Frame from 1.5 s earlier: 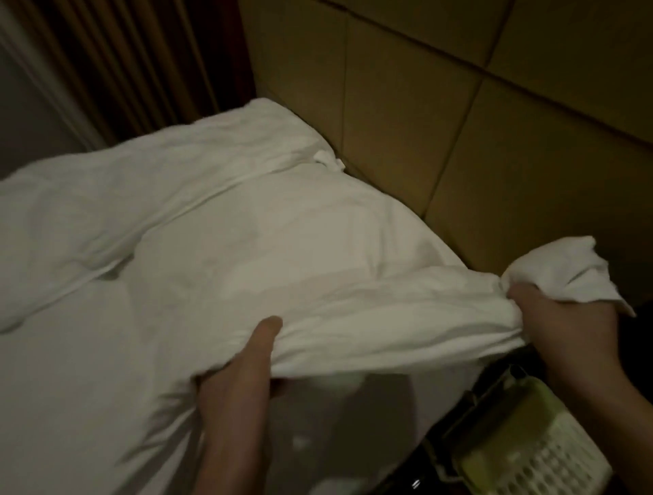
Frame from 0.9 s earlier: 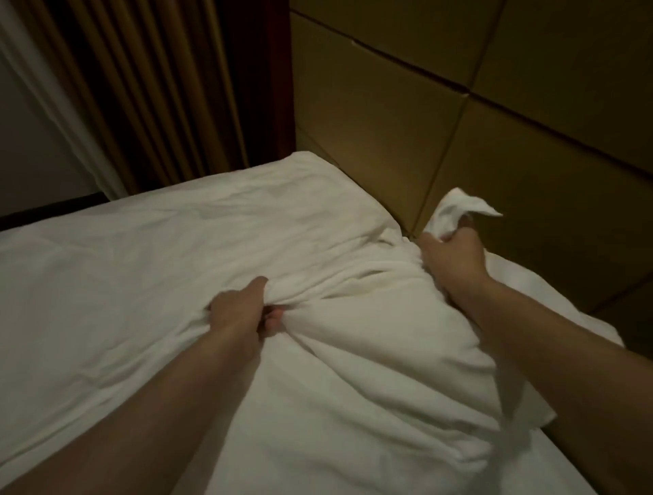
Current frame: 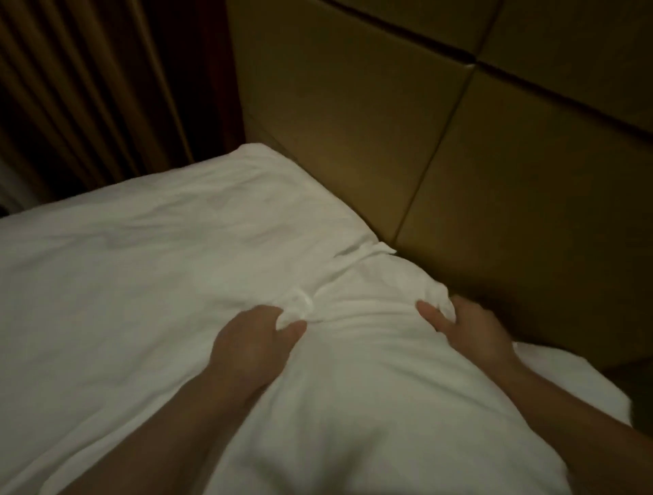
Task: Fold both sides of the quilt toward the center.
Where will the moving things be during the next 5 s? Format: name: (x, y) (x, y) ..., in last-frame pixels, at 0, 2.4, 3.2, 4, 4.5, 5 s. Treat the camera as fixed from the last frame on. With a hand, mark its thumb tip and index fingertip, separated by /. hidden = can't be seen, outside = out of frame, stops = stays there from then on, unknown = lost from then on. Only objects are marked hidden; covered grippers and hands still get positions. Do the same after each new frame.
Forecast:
white quilt: (276, 316) (308, 379) outside outside outside outside
left hand: (303, 320)/(288, 335) (308, 342)/(296, 362) (186, 424)/(167, 456) (99, 475)/(112, 460) outside outside
right hand: (414, 302)/(431, 317) outside outside outside outside outside

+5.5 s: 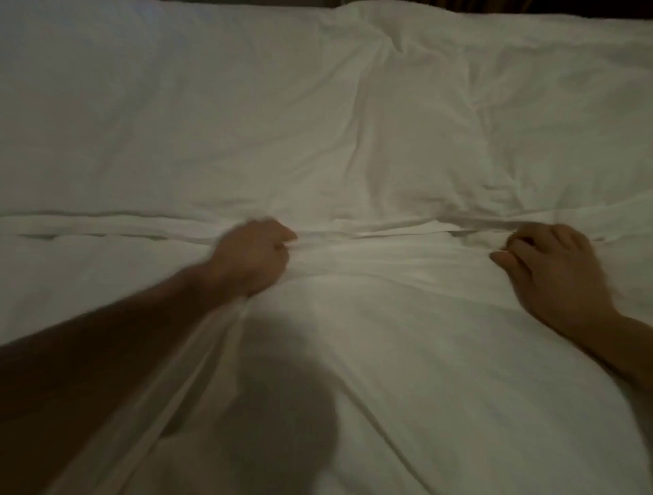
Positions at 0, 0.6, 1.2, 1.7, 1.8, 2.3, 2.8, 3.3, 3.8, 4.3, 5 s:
white quilt: (326, 245) (283, 246) (235, 244) (125, 264) (109, 263) (105, 257) (127, 237) (153, 230) (226, 225) (257, 217) (255, 236)
left hand: (286, 243)/(301, 249) (225, 224)/(215, 245) (169, 413)/(183, 349) (126, 374)/(122, 331) (76, 405)/(83, 354) (86, 353)/(95, 356) (120, 242)/(118, 253) (97, 240)/(113, 246) (220, 232)/(195, 252) (220, 229)/(207, 249) (102, 262)/(100, 246)
right hand: (503, 250)/(515, 253) (395, 231)/(429, 236) (371, 273)/(372, 257) (197, 287)/(221, 286) (206, 298)/(216, 286) (146, 318)/(175, 325) (170, 253)/(194, 271) (224, 261)/(263, 258) (256, 237)/(294, 246) (239, 233)/(258, 239) (119, 260)/(135, 247)

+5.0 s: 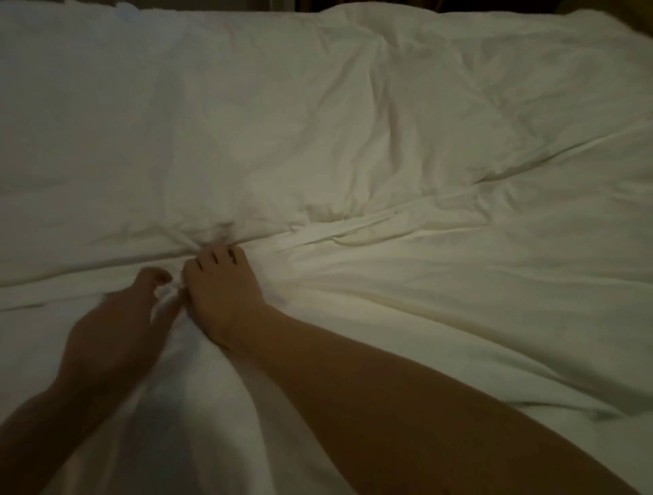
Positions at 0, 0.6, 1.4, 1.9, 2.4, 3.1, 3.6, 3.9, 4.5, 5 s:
white quilt: (326, 235) (214, 255) outside outside outside outside outside outside outside outside
left hand: (180, 297)/(164, 282) (142, 317)/(134, 320) outside outside outside outside outside outside outside unknown
right hand: (189, 292)/(196, 276) (169, 295)/(181, 293) (11, 293)/(63, 317) (84, 323)/(118, 320) outside/(24, 367) outside/(27, 336) (5, 344)/(37, 341) outside/(31, 344) outside outside

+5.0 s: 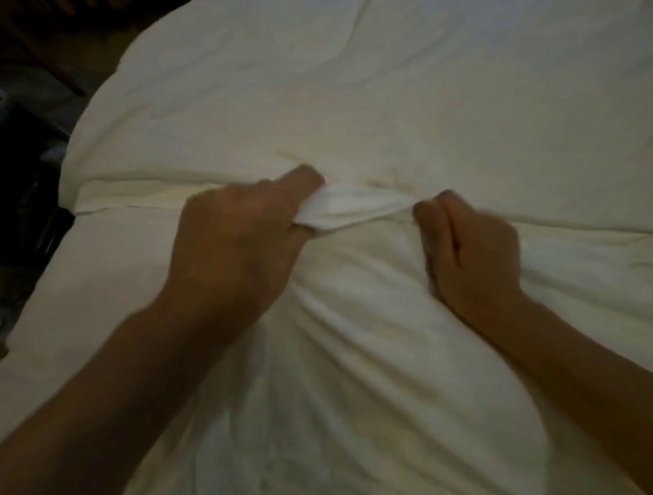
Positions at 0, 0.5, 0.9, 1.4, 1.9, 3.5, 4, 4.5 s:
white quilt: (357, 230) (389, 208) (469, 212) (439, 206) (334, 218) (85, 221) (110, 243) (65, 258)
left hand: (310, 204)/(308, 185) (332, 228)/(312, 251) (431, 222)/(386, 234) (407, 207)/(380, 221) (227, 333)/(223, 301) (46, 300)/outside outside outside
right hand: (431, 201)/(435, 234) (376, 230)/(382, 239) (589, 206)/(605, 251) (559, 212)/(550, 226) (305, 300)/(300, 255) (32, 250)/(7, 225) (75, 245)/(87, 207) (25, 215)/(67, 210)

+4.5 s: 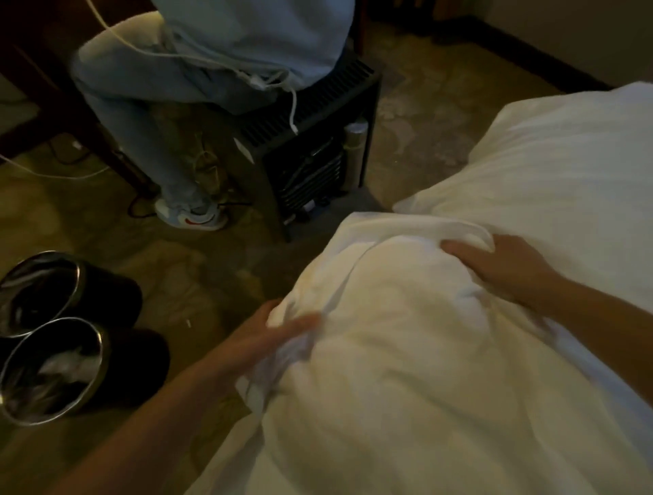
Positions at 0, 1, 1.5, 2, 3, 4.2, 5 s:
white quilt: (469, 316) (421, 334) (430, 353) (482, 391) (545, 488) outside outside
left hand: (322, 313)/(293, 305) (187, 315)/(198, 319) (236, 360)/(234, 379) (328, 362)/(307, 335) outside outside outside
right hand: (441, 240)/(454, 246) (408, 240)/(421, 240) (355, 311)/(352, 287) (416, 339)/(397, 305) (528, 372)/(506, 315) outside outside/(611, 469)

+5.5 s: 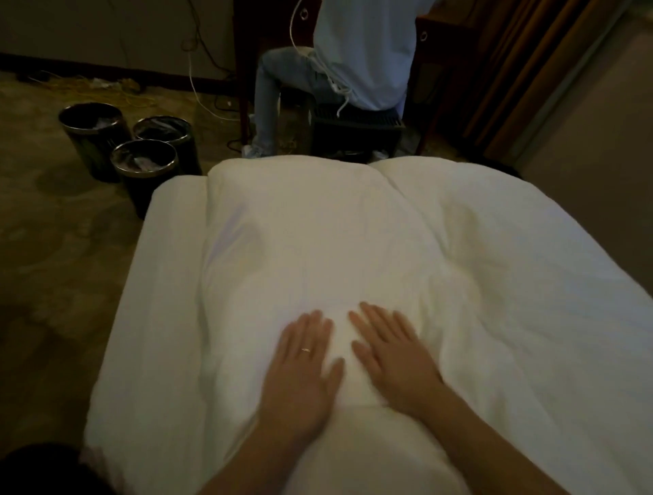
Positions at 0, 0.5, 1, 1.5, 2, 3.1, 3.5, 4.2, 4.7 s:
white quilt: (408, 311) (409, 354) (413, 345) (411, 358) (408, 384) (450, 462) (424, 413) outside outside
left hand: (344, 361)/(335, 326) (276, 349)/(239, 364) (238, 399)/(194, 404) (287, 423)/(278, 440) (279, 418)/(273, 411) outside/(329, 452) (284, 491)/(253, 438) outside outside
right hand: (358, 345)/(351, 318) (414, 320)/(428, 343) (455, 356)/(474, 358) (472, 387)/(472, 416) (473, 385)/(474, 421) (402, 483)/(397, 425) (473, 437)/(480, 394) outside outside

